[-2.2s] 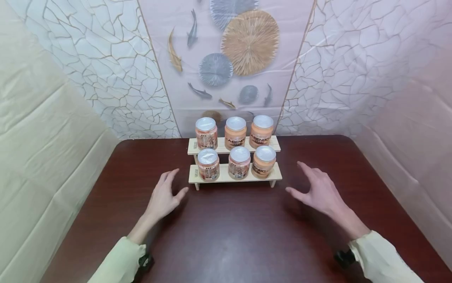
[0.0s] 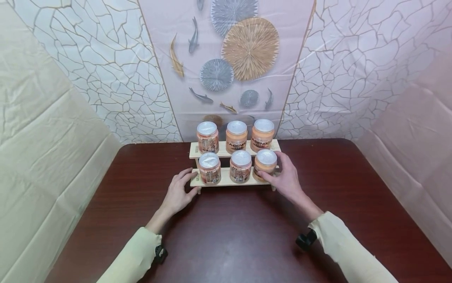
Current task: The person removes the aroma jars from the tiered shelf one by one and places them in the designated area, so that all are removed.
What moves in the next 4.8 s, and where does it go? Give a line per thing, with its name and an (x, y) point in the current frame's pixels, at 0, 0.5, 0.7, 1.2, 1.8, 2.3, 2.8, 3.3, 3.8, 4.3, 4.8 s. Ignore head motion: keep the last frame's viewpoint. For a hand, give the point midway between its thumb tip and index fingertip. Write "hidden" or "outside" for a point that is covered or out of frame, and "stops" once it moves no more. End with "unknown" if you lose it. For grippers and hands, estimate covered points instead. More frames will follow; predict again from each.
orange aroma jar with white lid: (266, 165) (266, 166) (268, 166) (281, 163) (298, 160) (300, 162) (300, 165) (300, 167) stops
right hand: (270, 163) (270, 164) (273, 163) (286, 161) (304, 159) (305, 159) (306, 162) (306, 164) (305, 166) (304, 167) (297, 161)

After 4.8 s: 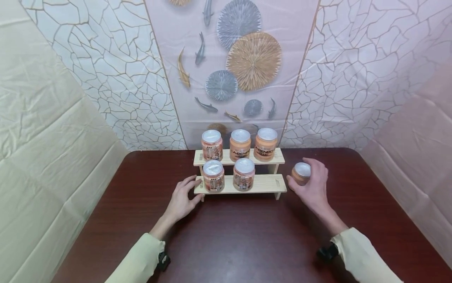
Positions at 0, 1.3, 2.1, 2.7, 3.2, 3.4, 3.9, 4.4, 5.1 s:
pink patterned aroma jar with white lid: (244, 175) (244, 175) (244, 175) (245, 175) (254, 172) (261, 169) (278, 164) (295, 159) (316, 155)
right hand: (300, 168) (252, 173) (249, 172) (249, 172) (259, 169) (266, 167) (285, 162) (301, 157) (322, 152)

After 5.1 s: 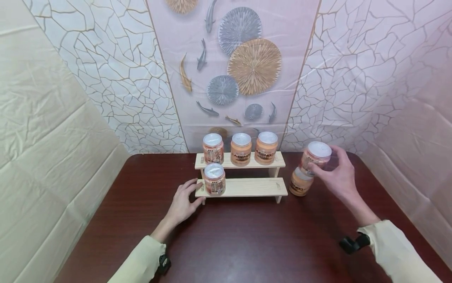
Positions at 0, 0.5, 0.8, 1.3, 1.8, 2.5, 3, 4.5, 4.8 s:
pink patterned aroma jar with white lid: (316, 158) (328, 159) (332, 160) (333, 165) (331, 172) (328, 178) (324, 181) stops
right hand: (322, 155) (334, 155) (338, 156) (341, 161) (339, 168) (336, 175) (331, 178) (326, 168) (289, 173)

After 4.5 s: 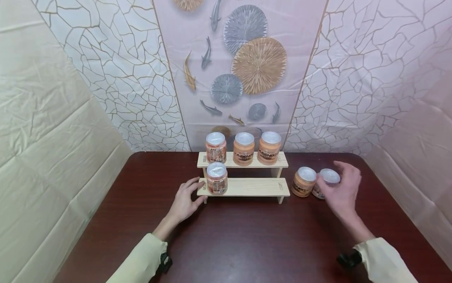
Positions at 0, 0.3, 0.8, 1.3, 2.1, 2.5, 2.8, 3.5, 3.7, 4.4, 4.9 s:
pink patterned aroma jar with white lid: (217, 178) (217, 178) (217, 178) (217, 178) (217, 178) (217, 178) (217, 178) (226, 180) (231, 180) (263, 170) (283, 164)
right hand: (329, 169) (292, 173) (250, 183) (232, 179) (222, 176) (222, 176) (222, 176) (230, 178) (236, 177) (268, 168) (290, 161)

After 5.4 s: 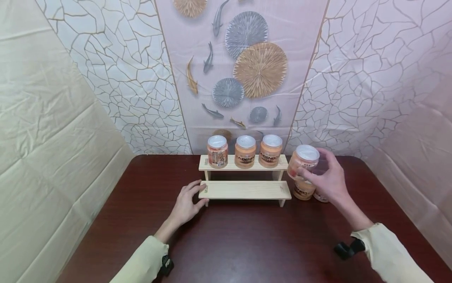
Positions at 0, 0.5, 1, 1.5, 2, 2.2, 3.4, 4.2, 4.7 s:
pink patterned aroma jar with white lid: (304, 163) (324, 161) (343, 161) (354, 163) (359, 167) (360, 169) (355, 186) (351, 189) (350, 190)
right hand: (309, 160) (331, 158) (349, 158) (359, 160) (362, 164) (365, 166) (363, 183) (358, 188) (357, 188)

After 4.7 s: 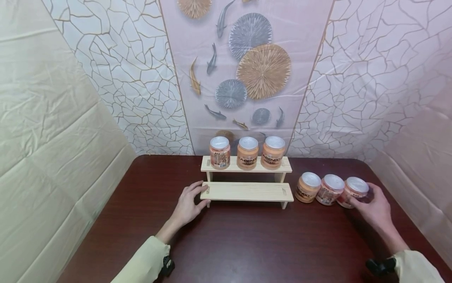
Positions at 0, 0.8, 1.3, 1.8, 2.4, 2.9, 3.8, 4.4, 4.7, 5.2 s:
orange aroma jar with white lid: (273, 153) (273, 153) (273, 153) (273, 153) (273, 153) (273, 153) (279, 154) (292, 160) (298, 164) (307, 174)
right hand: (360, 191) (331, 163) (298, 157) (286, 153) (280, 149) (279, 148) (286, 149) (297, 155) (305, 159) (313, 170)

